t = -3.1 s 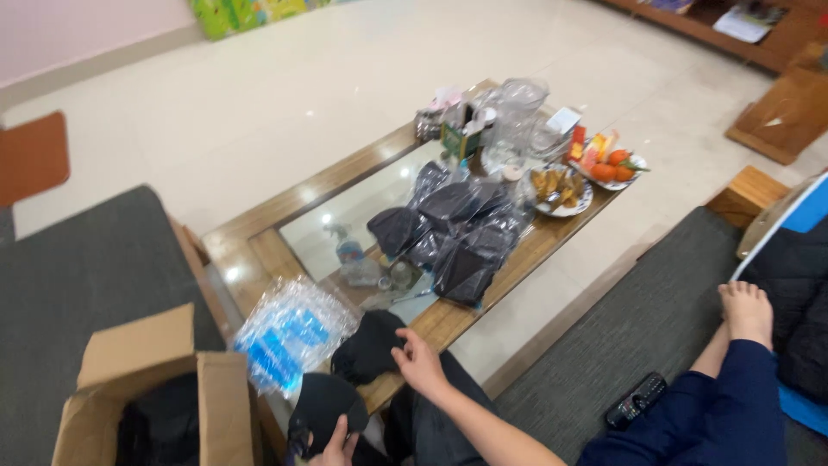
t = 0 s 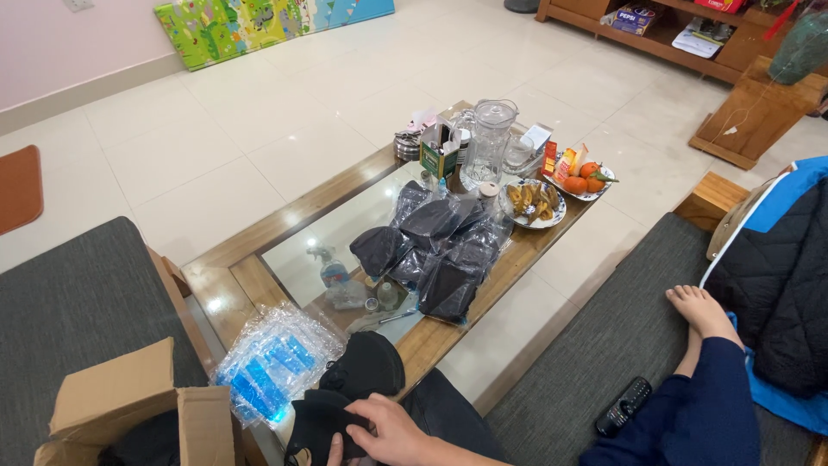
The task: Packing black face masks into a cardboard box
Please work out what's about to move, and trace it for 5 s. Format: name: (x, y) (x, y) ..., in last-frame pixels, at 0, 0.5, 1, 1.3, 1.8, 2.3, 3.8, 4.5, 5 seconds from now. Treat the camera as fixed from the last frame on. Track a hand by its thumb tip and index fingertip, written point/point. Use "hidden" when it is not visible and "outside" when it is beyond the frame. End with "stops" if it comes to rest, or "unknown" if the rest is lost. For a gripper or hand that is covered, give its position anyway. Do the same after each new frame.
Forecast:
small bunch of black face masks: (323, 425) (319, 433) (315, 441) (320, 440) (322, 427) (328, 416) (318, 438) (327, 427) (336, 413)
right hand: (349, 428)/(344, 411) (352, 399)/(352, 395) (375, 373)/(382, 366) (384, 374)/(391, 368) (387, 372)/(395, 361) (385, 372)/(393, 353) (384, 367)/(387, 363) (389, 369)/(388, 353) (390, 366)/(386, 361)

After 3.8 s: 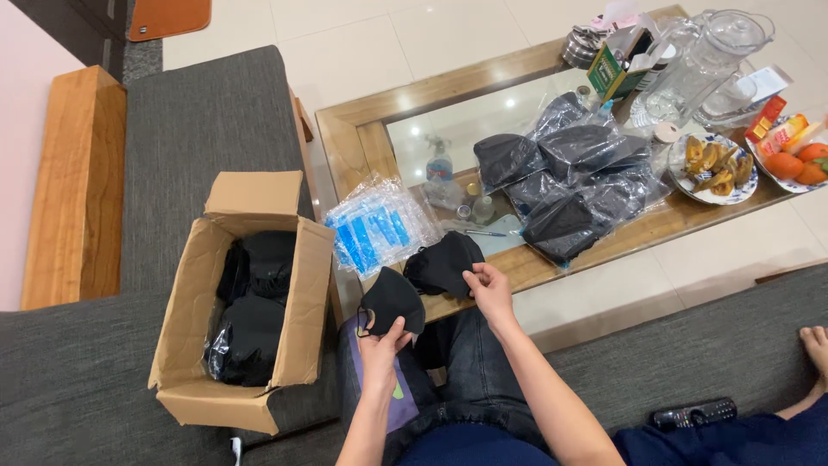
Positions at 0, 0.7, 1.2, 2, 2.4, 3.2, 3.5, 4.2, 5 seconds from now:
small bunch of black face masks: (391, 303) (401, 298) (413, 291) hidden hidden hidden hidden hidden hidden
left hand: (401, 319)/(392, 307) (410, 318)/(401, 304) (417, 310)/(404, 291) (400, 321)/(392, 307) (409, 321)/(404, 306) (438, 281)/(424, 245) (437, 280)/(424, 246) (442, 286)/(438, 239) (440, 292)/(449, 255)
right hand: (466, 271)/(469, 269) (471, 275)/(475, 261) (474, 273)/(471, 267) (465, 268)/(468, 262) (460, 272)/(487, 245) (455, 281)/(479, 258) (453, 277)/(477, 255) (450, 282)/(456, 252) (453, 286)/(456, 261)

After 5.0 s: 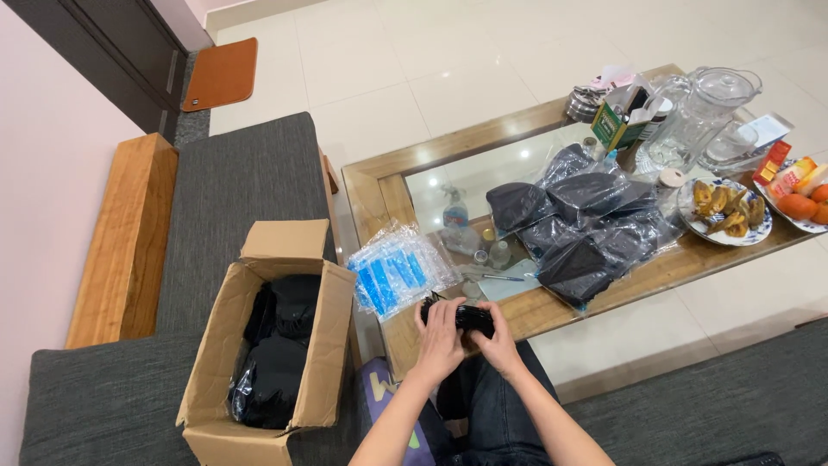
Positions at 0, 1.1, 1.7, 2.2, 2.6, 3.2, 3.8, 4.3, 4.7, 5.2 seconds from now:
stack of black face masks: (463, 317) (464, 317) (465, 317) (463, 313) (457, 327) (450, 331) (482, 317) (485, 318) (502, 310) (488, 320)
clear plastic bag with blue strip: hidden hidden hidden hidden hidden hidden (403, 274) (404, 276) (441, 313) (435, 310)
left hand: (459, 336)/(467, 298) (447, 333)/(464, 294) (458, 325)/(456, 308) (454, 321)/(434, 293) (446, 316)/(446, 310) (420, 310)/(453, 312) (421, 311)/(411, 284) (413, 305)/(416, 305) (428, 344)/(430, 340) (456, 330)/(452, 329)
right hand: (472, 329)/(474, 304) (476, 329)/(473, 305) (465, 322)/(472, 302) (470, 318)/(477, 307) (451, 333)/(459, 321) (438, 348)/(470, 302) (481, 317)/(490, 308) (484, 318)/(493, 310) (500, 310)/(512, 301) (482, 324)/(502, 311)

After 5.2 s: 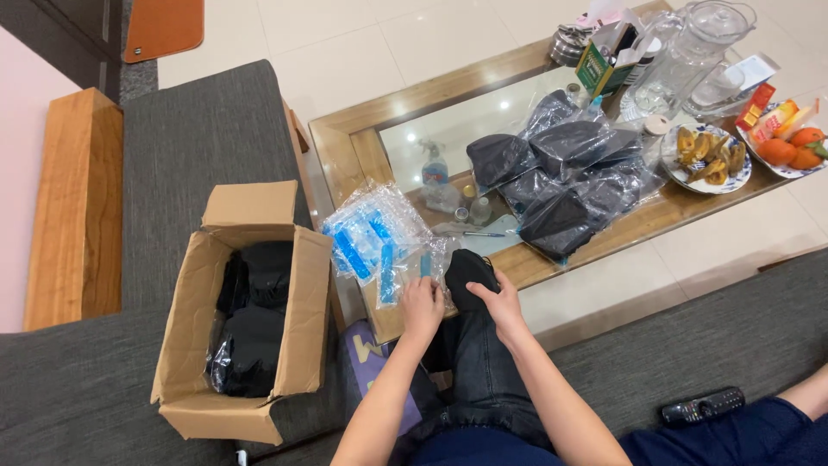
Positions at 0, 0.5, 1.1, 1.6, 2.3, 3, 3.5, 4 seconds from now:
stack of black face masks: (471, 278) (467, 282) (471, 284) (463, 282) (453, 302) (436, 286) (453, 279) (454, 275)
clear plastic bag with blue strip: (417, 271) (417, 265) (435, 253) (444, 275) (450, 302) (434, 289) (450, 279) (453, 264)
left hand: (439, 289)/(434, 289) (434, 282)/(433, 283) (454, 294)/(452, 262) (434, 294)/(380, 275) (412, 302)/(415, 286) (422, 295)/(413, 274) (441, 293)/(433, 265) (421, 287)/(420, 274)
right hand: (465, 283)/(484, 268) (461, 286)/(474, 269) (458, 290)/(466, 267) (465, 277)/(476, 261) (448, 307)/(456, 269) (446, 303)/(463, 250) (454, 298)/(460, 258) (463, 279)/(468, 256)

